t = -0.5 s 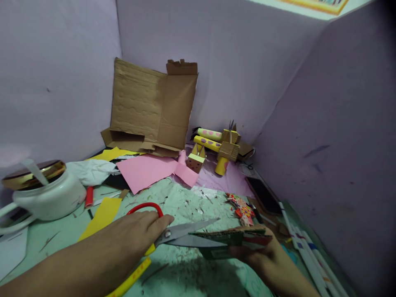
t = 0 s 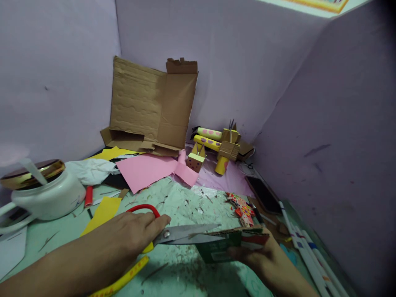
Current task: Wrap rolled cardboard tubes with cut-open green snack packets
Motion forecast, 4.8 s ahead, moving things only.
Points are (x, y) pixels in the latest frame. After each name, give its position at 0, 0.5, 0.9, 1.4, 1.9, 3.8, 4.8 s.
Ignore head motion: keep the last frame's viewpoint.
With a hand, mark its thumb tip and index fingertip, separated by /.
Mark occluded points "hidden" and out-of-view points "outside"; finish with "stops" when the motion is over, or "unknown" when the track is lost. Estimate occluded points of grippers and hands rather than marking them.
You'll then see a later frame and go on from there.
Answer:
scissors with red and yellow handles: (157, 238) (145, 197) (143, 197) (136, 197) stops
green cardboard piece with barcode: (228, 243) (219, 239) (206, 232) (194, 244) (180, 219) (190, 245) (195, 236)
left hand: (141, 241)/(169, 227) (147, 203)/(153, 198) (148, 191)/(145, 181) (194, 213)/(191, 210) (167, 195)/(173, 184) (181, 214)/(185, 221) (201, 218)/(191, 232)
right hand: (228, 250)/(218, 236) (222, 235)/(216, 218) (210, 223)/(203, 215) (194, 249)/(188, 238) (207, 246)/(198, 248) (212, 240)/(209, 230) (222, 215)/(207, 201)

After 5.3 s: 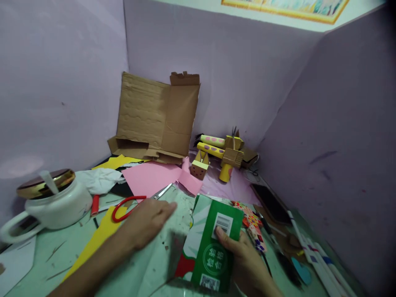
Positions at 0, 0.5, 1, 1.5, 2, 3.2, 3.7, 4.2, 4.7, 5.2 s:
scissors with red and yellow handles: (137, 205) (150, 204) (170, 223) (170, 209) hidden (166, 211) (166, 212) (169, 216) (159, 210) (148, 209)
green cardboard piece with barcode: (210, 243) (218, 237) (220, 232) (200, 238) (194, 235) (190, 234) (188, 235) (191, 240) (204, 241) (204, 238)
left hand: (176, 210)/(166, 226) (142, 215)/(151, 194) (178, 222)/(181, 208) (184, 218)/(174, 201) unknown
right hand: (216, 225)/(208, 220) (225, 223)/(219, 213) (233, 221)/(227, 204) (199, 225)/(193, 222) (194, 230)/(189, 229) (199, 222)/(191, 223) (211, 216)/(189, 222) (200, 224)/(190, 223) (213, 226)/(203, 222) (212, 222)/(208, 217)

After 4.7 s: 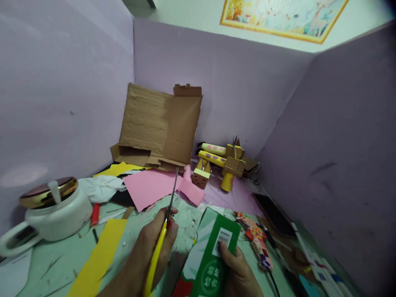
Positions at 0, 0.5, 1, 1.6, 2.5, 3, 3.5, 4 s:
scissors with red and yellow handles: (166, 223) (152, 220) (149, 224) stops
green cardboard piece with barcode: (209, 256) (209, 253) (201, 256) (187, 236) (196, 244) (221, 230) (216, 249) (214, 241)
green cardboard piece with AD logo: hidden hidden hidden hidden hidden (167, 216) (152, 190) (153, 194)
left hand: (176, 218)/(177, 214) (157, 222)/(155, 214) (198, 236)/(199, 234) (185, 225)/(188, 217) (199, 236)/(188, 211) (169, 205)/(174, 209) (150, 190)/(150, 182) (201, 244)/(202, 233)
right hand: (218, 240)/(208, 235) (217, 235)/(212, 229) (210, 238)/(204, 231) (221, 239)/(212, 249) (214, 267)/(218, 262) (235, 235)/(230, 235) (230, 250)/(230, 242) (230, 252)/(229, 245)

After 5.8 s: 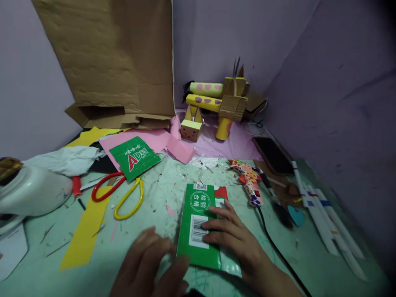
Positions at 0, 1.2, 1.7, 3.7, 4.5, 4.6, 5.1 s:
green cardboard piece with barcode: (206, 227) (209, 211) (208, 206) (208, 212) (209, 213) (208, 213) (206, 211)
right hand: (215, 249)/(201, 240) (226, 256)/(211, 242) (224, 241)/(213, 235) (218, 244)/(213, 248) (231, 244)/(225, 245) (231, 242)/(223, 242) (222, 243)/(212, 240)

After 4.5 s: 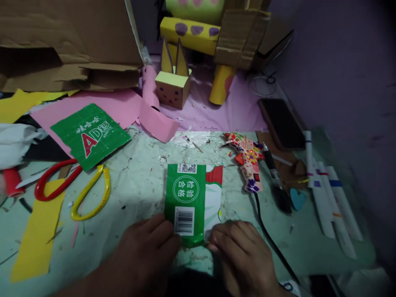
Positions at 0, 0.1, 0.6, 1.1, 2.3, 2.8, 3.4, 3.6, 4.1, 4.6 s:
green cardboard piece with barcode: (194, 204) (193, 203) (189, 204) (190, 204) (191, 198) (190, 196) (190, 213) (190, 207) (190, 203) (189, 232)
left hand: (164, 249)/(177, 255) (166, 244)/(174, 254) (170, 247)/(183, 248) (172, 262)/(187, 248) (171, 238)/(187, 240) (175, 236)/(184, 239) (168, 248)/(186, 243) (172, 233)/(185, 245) (175, 224)/(180, 224) (163, 252)/(183, 239)
right hand: (217, 242)/(210, 243) (218, 239)/(209, 239) (206, 246)/(194, 240) (213, 246)/(197, 239) (217, 228)/(210, 228) (210, 233)/(192, 227) (209, 242)/(197, 238) (215, 238)/(197, 234) (209, 228)/(205, 234) (209, 239)/(194, 234)

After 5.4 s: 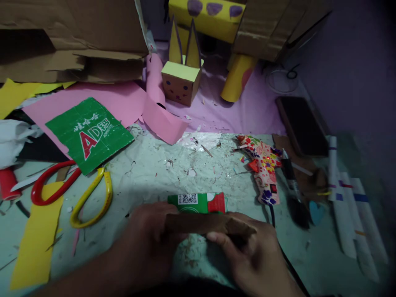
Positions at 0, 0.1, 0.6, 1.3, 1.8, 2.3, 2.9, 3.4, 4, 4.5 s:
green cardboard piece with barcode: (198, 216) (199, 217) (198, 255) (200, 231) (196, 267) (196, 263) (196, 261) (196, 259) (198, 271) (205, 244)
left hand: (180, 224)/(176, 243) (180, 230)/(178, 243) (176, 260)/(190, 247) (184, 241)/(185, 245) (167, 267)/(186, 250) (175, 266)/(184, 256) (181, 257)/(187, 250) (186, 263)/(197, 248) (177, 272)/(193, 254) (175, 255)/(189, 247)
right hand: (214, 229)/(212, 237) (216, 235)/(212, 241) (221, 256)/(203, 247) (218, 239)/(206, 235) (215, 254)/(203, 250) (218, 249)/(199, 242) (213, 245)/(205, 247) (215, 242)/(206, 252) (228, 254)/(212, 246) (229, 243)/(219, 238)

